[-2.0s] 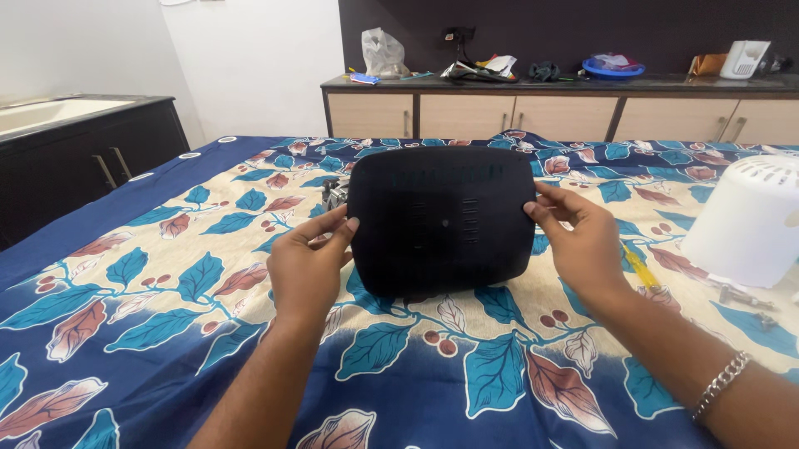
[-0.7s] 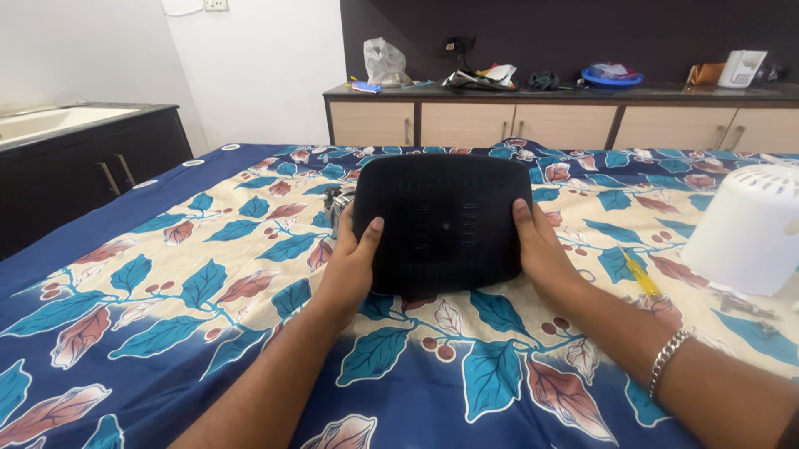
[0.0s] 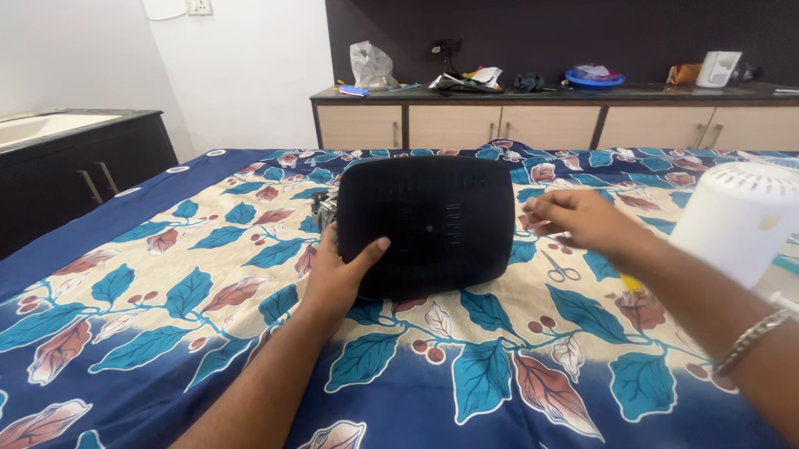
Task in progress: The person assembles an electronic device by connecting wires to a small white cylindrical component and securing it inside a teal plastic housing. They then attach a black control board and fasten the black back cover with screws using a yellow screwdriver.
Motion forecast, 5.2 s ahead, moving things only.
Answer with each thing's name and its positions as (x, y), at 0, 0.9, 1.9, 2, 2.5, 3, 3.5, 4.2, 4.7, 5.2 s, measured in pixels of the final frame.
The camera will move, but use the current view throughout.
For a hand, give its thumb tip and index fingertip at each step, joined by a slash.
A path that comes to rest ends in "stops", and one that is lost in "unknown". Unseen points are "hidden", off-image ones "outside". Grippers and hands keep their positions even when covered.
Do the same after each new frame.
yellow screwdriver: (630, 282) (630, 282) (630, 282) (630, 282) (630, 282) (630, 282) (630, 282) (598, 229) hidden hidden
left hand: (383, 239)/(360, 221) (388, 244)/(360, 224) (380, 241)/(358, 216) (378, 240)/(359, 216) (375, 243)/(366, 216) (375, 242)/(365, 220) (382, 240)/(338, 209) (460, 190)/(464, 118) (503, 191)/(502, 157) (502, 179)/(492, 157)
right hand: (532, 208)/(527, 217) (605, 306)/(606, 308) (506, 172)/(508, 181) (506, 172)/(508, 185) (504, 175)/(508, 182) (507, 169)/(504, 176) (591, 229)/(605, 223) (591, 228)/(593, 229) (552, 187)/(550, 169) (538, 195)/(551, 177)

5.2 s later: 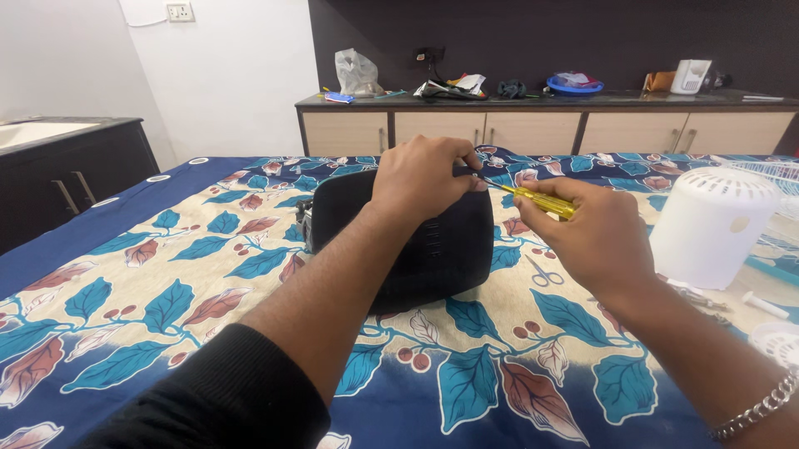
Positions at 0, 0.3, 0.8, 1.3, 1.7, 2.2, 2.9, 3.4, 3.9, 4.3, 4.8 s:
yellow screwdriver: (539, 200) (531, 199) (523, 191) (497, 183) (476, 190) (484, 190) (493, 189) (494, 185) (493, 189) stops
right hand: (518, 205)/(530, 188) (512, 202)/(522, 185) (504, 197)/(521, 170) (500, 189)/(497, 166) (484, 200)/(480, 164) (502, 203)/(496, 176) (505, 200)/(504, 160) (514, 197)/(514, 156) (512, 208)/(506, 169) (513, 205)/(505, 170) (504, 210)/(494, 178)

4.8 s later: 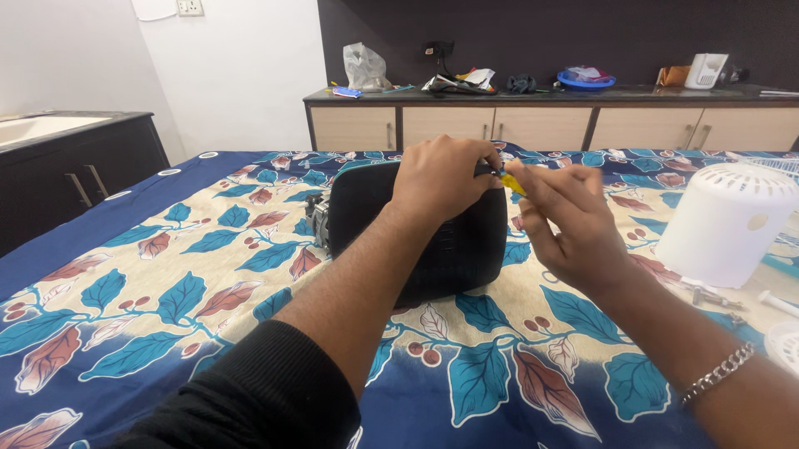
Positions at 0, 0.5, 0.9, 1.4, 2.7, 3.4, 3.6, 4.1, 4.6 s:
yellow screwdriver: (512, 183) (517, 181) (518, 182) (518, 183) (528, 197) (538, 199) (522, 190) (516, 194) (524, 199)
right hand: (518, 207)/(508, 174) (524, 204)/(518, 171) (529, 204)/(518, 170) (527, 206)/(520, 172) (540, 203)/(529, 165) (519, 191)/(530, 172) (510, 203)/(532, 172) (511, 222)/(513, 192) (512, 209)/(522, 186)

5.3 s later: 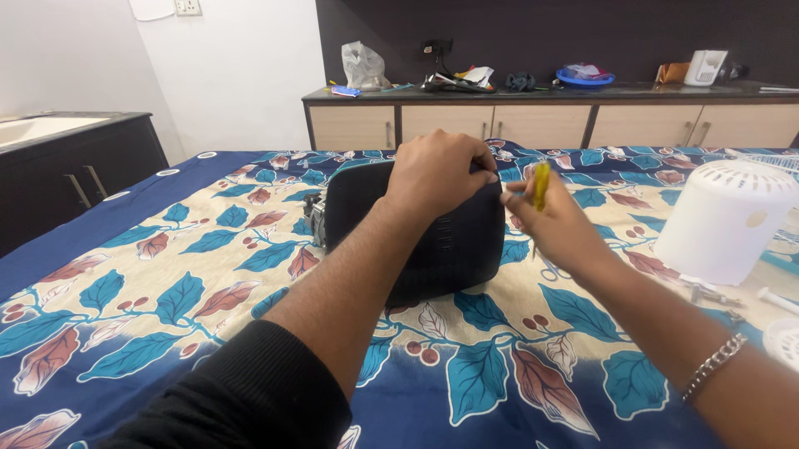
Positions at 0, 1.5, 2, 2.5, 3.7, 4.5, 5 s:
black plastic back cover: (421, 234) (411, 232) (411, 232) (393, 254) (412, 228) stops
yellow screwdriver: (539, 195) (458, 204) (432, 222) (432, 214) (522, 215) (525, 220) (516, 219)
small silver screw: hidden (410, 213) (392, 234) hidden hidden hidden hidden
left hand: (489, 177)/(487, 168) (411, 216)/(391, 186) (385, 234)/(372, 181) (343, 211)/(310, 169) (336, 220)/(316, 198) (346, 221)/(326, 202) (347, 212)/(324, 175)
right hand: (508, 193)/(519, 181) (424, 210)/(415, 210) (409, 229)/(401, 237) (405, 227)/(410, 231) (497, 213)/(495, 207) (503, 217)/(502, 201) (491, 218)/(494, 193)

